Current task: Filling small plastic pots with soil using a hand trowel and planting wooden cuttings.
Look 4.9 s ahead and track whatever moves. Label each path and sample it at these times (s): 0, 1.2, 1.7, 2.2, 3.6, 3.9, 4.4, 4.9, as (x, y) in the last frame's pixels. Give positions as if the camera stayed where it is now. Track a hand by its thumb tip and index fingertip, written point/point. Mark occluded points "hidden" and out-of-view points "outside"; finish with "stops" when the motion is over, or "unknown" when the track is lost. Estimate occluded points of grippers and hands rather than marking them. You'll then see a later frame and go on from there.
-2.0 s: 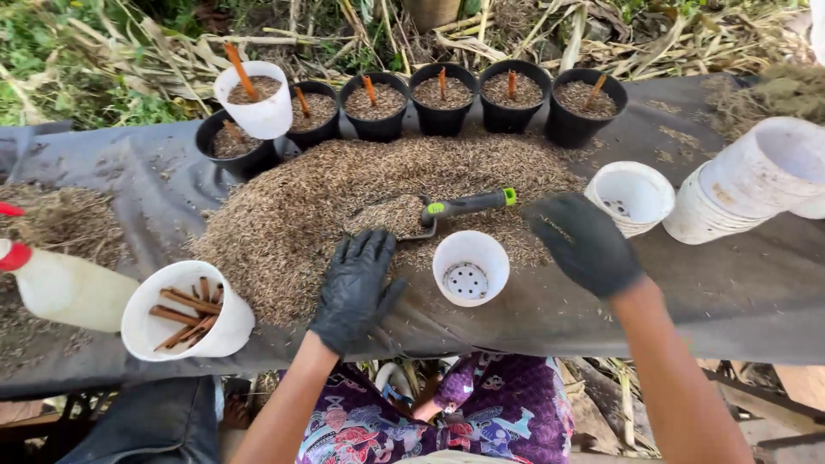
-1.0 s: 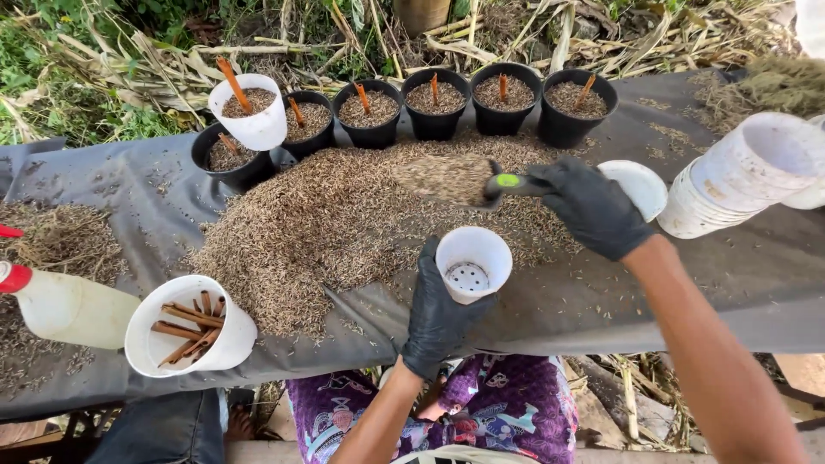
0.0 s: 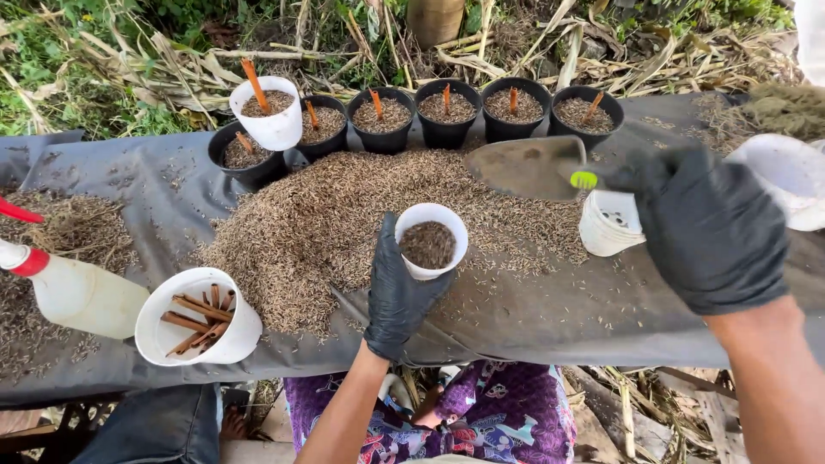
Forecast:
hand trowel with black and green handle: (577, 178) (488, 209) (436, 223) (454, 209) (535, 181) (545, 202) (506, 228) (506, 203)
small white plastic pot: (431, 241) (452, 277) (452, 277) (452, 277) (440, 261) (472, 273) (453, 281) (453, 281)
left hand: (454, 269)/(390, 216) (388, 271)/(363, 234) (418, 248)/(400, 210) (465, 308)/(406, 238) (466, 286)/(395, 232) (490, 297)/(421, 237) (470, 320)/(408, 248) (389, 285)/(351, 241)
right hand: (619, 169)/(663, 176) (515, 234)/(518, 219) (466, 234)/(460, 208) (484, 220)/(476, 210) (578, 161)/(586, 151) (585, 199)/(604, 198) (561, 230)/(540, 212) (544, 187)/(526, 185)

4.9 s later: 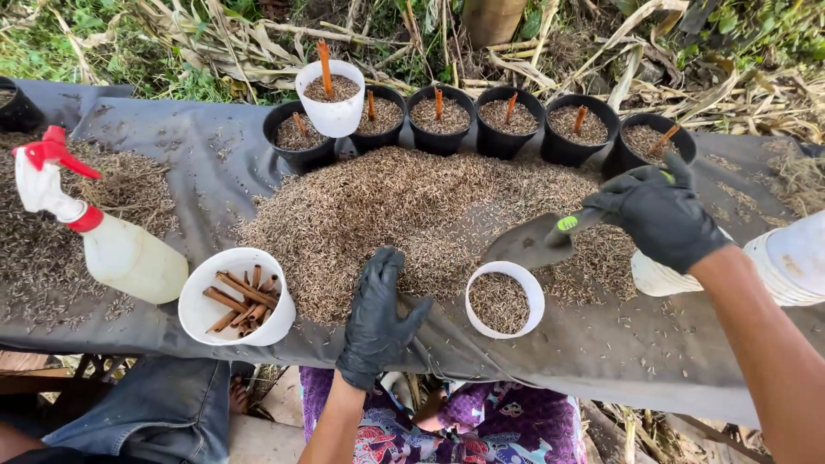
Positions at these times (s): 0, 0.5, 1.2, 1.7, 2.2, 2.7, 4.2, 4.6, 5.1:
hand trowel with black and green handle: (563, 228) (528, 220) (456, 228) (508, 207) (598, 234) (604, 264) (602, 253) (611, 248) (606, 242)
small white plastic pot: (504, 300) (504, 300) (504, 300) (504, 300) (498, 304) (487, 297) (474, 279) (475, 277) (489, 285)
left hand: (430, 295)/(400, 245) (432, 300)/(399, 241) (440, 277)/(407, 221) (440, 294)/(406, 242) (514, 348)/(453, 268) (510, 331)/(454, 256) (499, 312)/(443, 246) (496, 311)/(442, 243) (506, 324)/(460, 248)
right hand: (603, 216)/(583, 210) (545, 208)/(536, 197) (479, 227)/(477, 208) (546, 206)/(539, 189) (646, 240)/(629, 211) (675, 257)/(638, 236) (669, 252)/(641, 227) (676, 251)/(653, 221) (670, 247)/(647, 213)

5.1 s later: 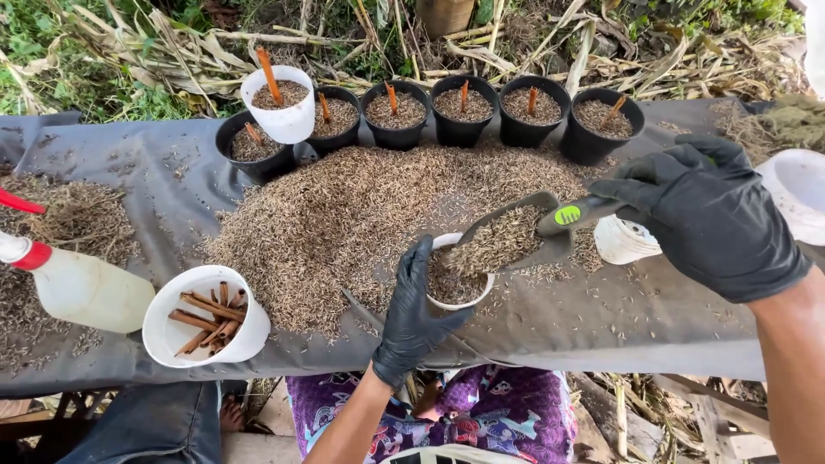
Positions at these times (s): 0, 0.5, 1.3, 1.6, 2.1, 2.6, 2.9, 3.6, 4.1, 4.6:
hand trowel with black and green handle: (563, 218) (572, 210) (503, 212) (504, 214) (492, 225) stops
small white plastic pot: (459, 272) (438, 274) (475, 297) (481, 290) (470, 283) (480, 284) stops
small bunch of wooden cuttings: hidden hidden hidden hidden hidden hidden hidden (209, 279) (364, 255) (474, 263)
left hand: (478, 308)/(423, 239) (459, 305)/(405, 241) (493, 331)/(437, 262) (499, 326)/(448, 260) (498, 313)/(447, 253) (503, 323)/(455, 257) (281, 311)/(265, 293) (236, 288)/(220, 282) (373, 260)/(329, 219) (470, 270)/(476, 253)
right hand: (622, 215)/(597, 186) (624, 216)/(611, 184) (542, 237)/(539, 231) (536, 252)/(539, 232) (535, 254)/(539, 237) stops

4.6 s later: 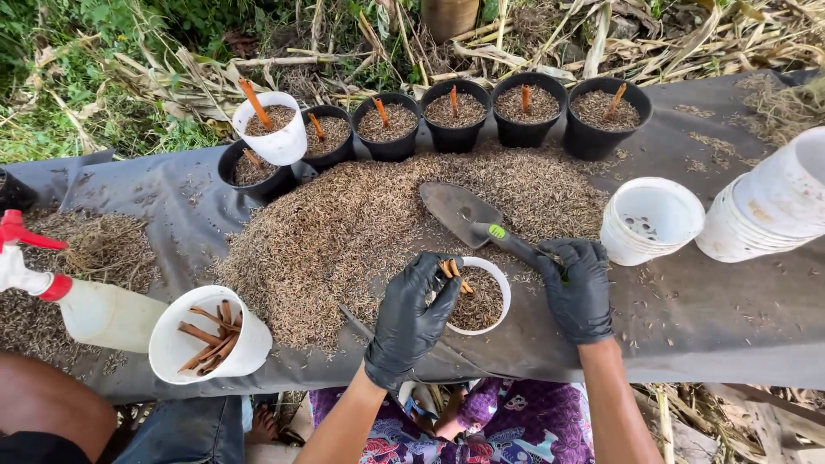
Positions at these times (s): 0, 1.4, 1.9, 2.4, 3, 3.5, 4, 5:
left hand: (453, 282)/(456, 264) (469, 290)/(467, 278) (468, 286)/(464, 273) (464, 281)/(459, 276) (468, 284)/(463, 281) (463, 284)/(460, 276) (459, 284)/(456, 279) (469, 283)/(469, 273)
right hand: (536, 258)/(542, 246) (536, 257)/(539, 246) (480, 323)/(506, 239) (438, 336)/(472, 240) (443, 338)/(469, 248) stops

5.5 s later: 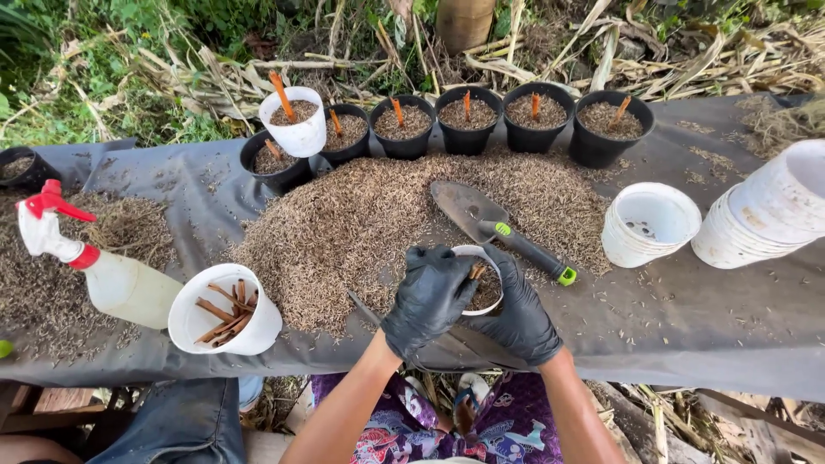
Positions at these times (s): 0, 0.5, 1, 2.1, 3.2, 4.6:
hand trowel with black and green handle: (496, 228) (496, 228) (502, 225) (525, 219) (533, 229) (497, 224)
small white plastic pot: (470, 281) (468, 282) (474, 280) (453, 278) (468, 282) (461, 284)
left hand: (481, 276)/(479, 269) (469, 287)/(457, 246) (485, 322)/(461, 260) (458, 309)/(426, 288) (487, 312)/(446, 250) (450, 319)/(439, 281)
right hand: (448, 327)/(481, 238) (479, 303)/(502, 229) (526, 258)/(530, 224) (563, 241)/(562, 224) (563, 258)/(571, 244) (483, 336)/(488, 288)

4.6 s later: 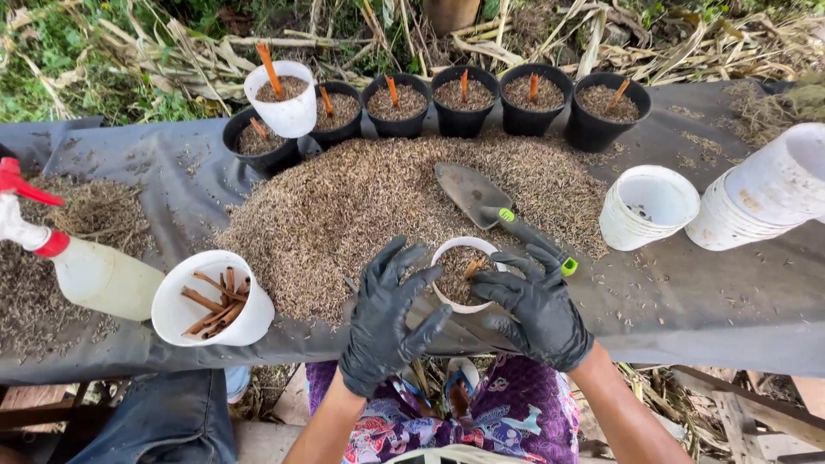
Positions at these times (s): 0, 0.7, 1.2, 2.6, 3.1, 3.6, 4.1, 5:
left hand: (455, 310)/(444, 271) (449, 313)/(455, 261) (474, 328)/(461, 289) (427, 280)/(430, 263) (471, 326)/(466, 264) (453, 328)/(461, 302) (478, 315)/(464, 291) (471, 302)/(460, 269)
right hand: (482, 327)/(488, 279) (484, 309)/(487, 258) (474, 332)/(473, 288) (483, 316)/(481, 262) (479, 322)/(487, 278) (476, 338)/(482, 298) (480, 330)/(487, 288) (474, 320)/(476, 264)

